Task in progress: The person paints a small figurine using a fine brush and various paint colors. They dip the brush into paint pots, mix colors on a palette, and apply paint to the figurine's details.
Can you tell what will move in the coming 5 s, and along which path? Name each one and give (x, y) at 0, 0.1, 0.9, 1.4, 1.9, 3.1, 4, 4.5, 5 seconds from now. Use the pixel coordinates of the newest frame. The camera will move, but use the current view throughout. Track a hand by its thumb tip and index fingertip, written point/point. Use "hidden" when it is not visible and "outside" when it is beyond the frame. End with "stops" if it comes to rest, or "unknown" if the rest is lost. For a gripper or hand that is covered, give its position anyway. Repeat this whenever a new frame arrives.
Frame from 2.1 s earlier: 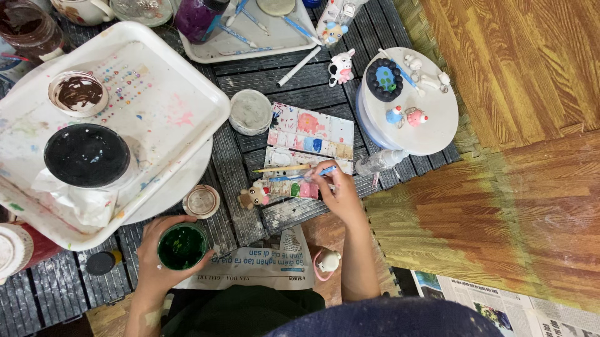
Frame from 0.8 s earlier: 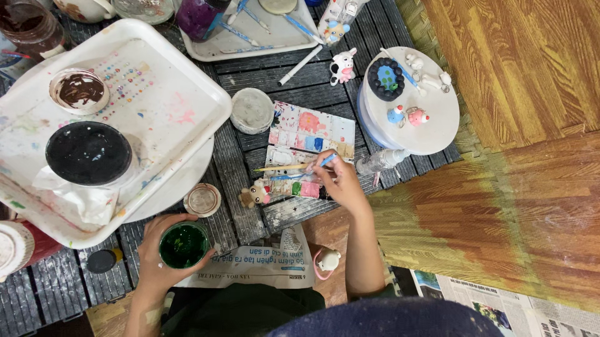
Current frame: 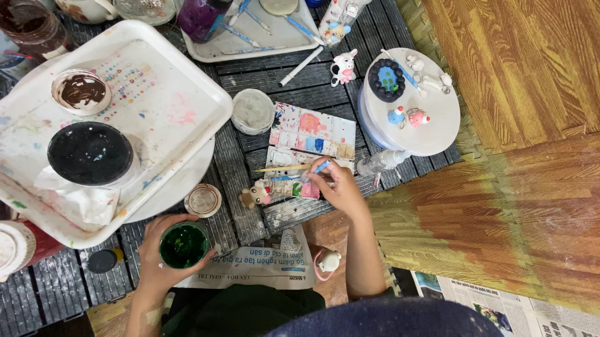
green paint jar: (185, 245) (185, 246) (181, 248) (181, 248) (181, 248) (197, 261) (211, 260) (228, 264) (231, 268)
white jar lid: (202, 200) (202, 200) (202, 200) (202, 200) (202, 200) (224, 247) (239, 254) (257, 253) (257, 253)
blue-handled brush: (317, 170) (321, 167) (336, 188) (269, 265) (198, 280) (183, 242) (197, 236) (218, 244) (226, 248)
left hand: (213, 250)/(189, 219) (213, 250)/(189, 219) (183, 277)/(149, 272) (252, 283)/(259, 269) (200, 287)/(200, 282) (218, 271)/(192, 230) (229, 266)/(214, 221) (235, 269)/(229, 230) (234, 271)/(229, 233)
right hand: (312, 174)/(314, 171) (314, 173)/(316, 168) (333, 184)/(336, 183) (260, 273)/(272, 272) (234, 245)/(240, 245) (234, 266)/(217, 238) (245, 273)/(238, 230) (251, 260)/(261, 221) (243, 258)/(253, 224)

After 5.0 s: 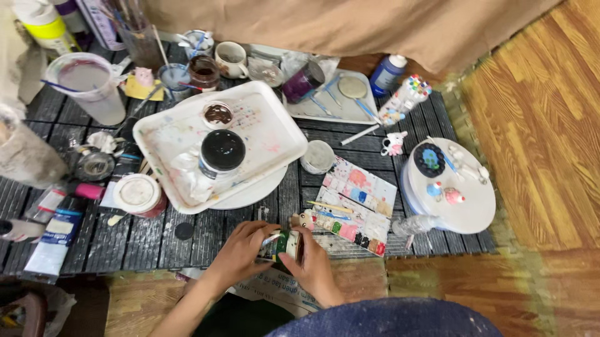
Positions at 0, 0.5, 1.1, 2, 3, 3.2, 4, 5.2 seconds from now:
green paint jar: (276, 245) (205, 253) (135, 258) (144, 225) stops
white jar lid: (295, 246) (230, 244) (141, 243) (124, 219) stops
blue-handled brush: (269, 240) (191, 258) (111, 276) (33, 280) (172, 234) (192, 196) (198, 210) (308, 226)
red fine paintbrush: (191, 86) (191, 86) (190, 84) (183, 40) (265, 120) (266, 178) (299, 191) (356, 256)
left hand: (269, 263)/(276, 227) (213, 269)/(199, 238) (166, 249)/(120, 260) (33, 285)/(51, 273) (192, 228)/(182, 211) (213, 205)/(187, 181) (202, 217)/(202, 205) (311, 235)/(308, 253)
right hand: (280, 253)/(293, 229) (220, 252)/(233, 231) (201, 86)/(195, 74) (175, 17)/(191, 21) (295, 109)/(306, 107) (276, 176)/(286, 173) (300, 194)/(305, 193) (360, 257)/(360, 252)

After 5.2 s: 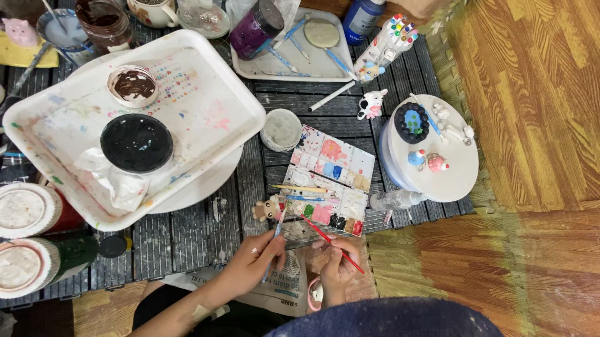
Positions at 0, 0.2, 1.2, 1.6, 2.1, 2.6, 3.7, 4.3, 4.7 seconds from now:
blue-handled brush: (278, 227) (272, 225) (253, 239) (254, 238) (260, 242) (267, 242) (264, 243) (258, 240) (242, 228)
red fine paintbrush: (332, 244) (334, 243) (344, 241) (343, 246) (354, 260) (325, 258) (334, 260) (329, 262) (316, 260)
left hand: (282, 238)/(281, 257) (277, 236)/(276, 253) (258, 245)/(254, 238) (257, 245)/(253, 239) (264, 249)/(260, 237) (269, 249)/(271, 248) (268, 249)/(263, 246) (261, 248)/(253, 243) (237, 236)/(230, 237)
right hand: (336, 247)/(335, 242) (340, 246)/(340, 242) (353, 247)/(349, 243) (349, 250)/(346, 246) (359, 261)/(351, 256) (333, 263)/(329, 259) (339, 264)/(339, 260) (336, 266)/(336, 263) (322, 267)/(324, 263)

